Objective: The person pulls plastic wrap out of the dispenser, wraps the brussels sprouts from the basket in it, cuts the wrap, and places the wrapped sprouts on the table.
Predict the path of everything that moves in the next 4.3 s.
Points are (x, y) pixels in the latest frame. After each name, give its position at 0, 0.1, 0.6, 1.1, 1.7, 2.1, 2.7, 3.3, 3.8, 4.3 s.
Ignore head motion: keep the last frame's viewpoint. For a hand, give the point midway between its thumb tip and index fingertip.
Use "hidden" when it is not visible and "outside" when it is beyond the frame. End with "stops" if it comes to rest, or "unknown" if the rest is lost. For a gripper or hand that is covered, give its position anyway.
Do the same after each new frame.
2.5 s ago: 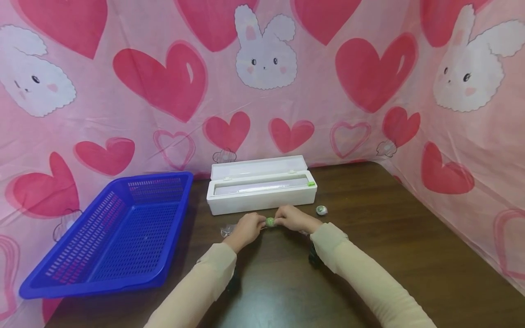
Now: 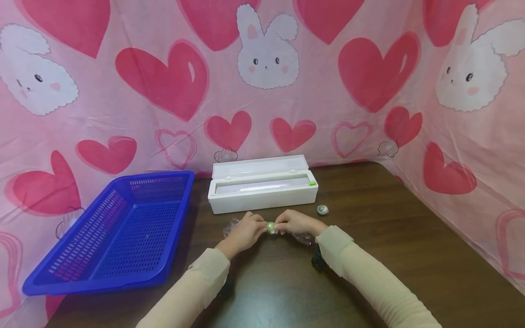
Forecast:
brussels sprout in clear plastic wrap: (271, 227) (271, 227) (271, 222) (271, 218) (267, 217) (263, 217) (255, 213) (255, 214) (261, 217) (261, 221)
left hand: (268, 229) (268, 227) (265, 216) (268, 225) (261, 216) (259, 210) (250, 207) (252, 208) (258, 211) (250, 204)
right hand: (275, 232) (275, 232) (276, 228) (274, 225) (272, 225) (269, 227) (270, 237) (265, 237) (263, 222) (264, 229)

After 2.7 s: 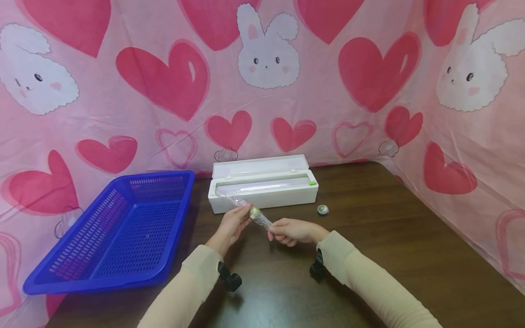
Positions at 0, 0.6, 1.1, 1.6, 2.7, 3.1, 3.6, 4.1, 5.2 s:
brussels sprout in clear plastic wrap: (255, 213) (256, 214) (261, 217) (261, 221) (263, 228) (263, 223) (262, 219) stops
left hand: (250, 207) (252, 207) (258, 211) (250, 203) (238, 197) (242, 199) (259, 212) stops
right hand: (270, 237) (266, 236) (264, 222) (264, 228) (264, 236) (265, 231) (263, 225) (267, 221) (267, 218)

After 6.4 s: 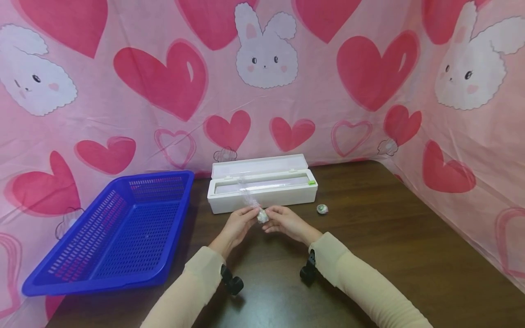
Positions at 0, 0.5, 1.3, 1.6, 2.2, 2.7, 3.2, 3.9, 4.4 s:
left hand: (259, 210) (260, 211) (260, 211) (258, 209) (260, 211) (261, 216) (261, 215) (264, 218) (264, 220)

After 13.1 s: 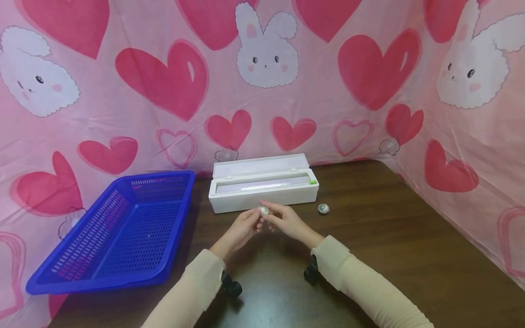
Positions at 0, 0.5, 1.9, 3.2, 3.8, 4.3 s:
brussels sprout in clear plastic wrap: (264, 211) (266, 214) (273, 209) (299, 202) (305, 208) (307, 214)
left hand: (263, 215) (265, 218) (256, 207) (230, 185) (230, 188) (234, 190)
right hand: (261, 212) (262, 215) (271, 212) (297, 205) (304, 212) (306, 216)

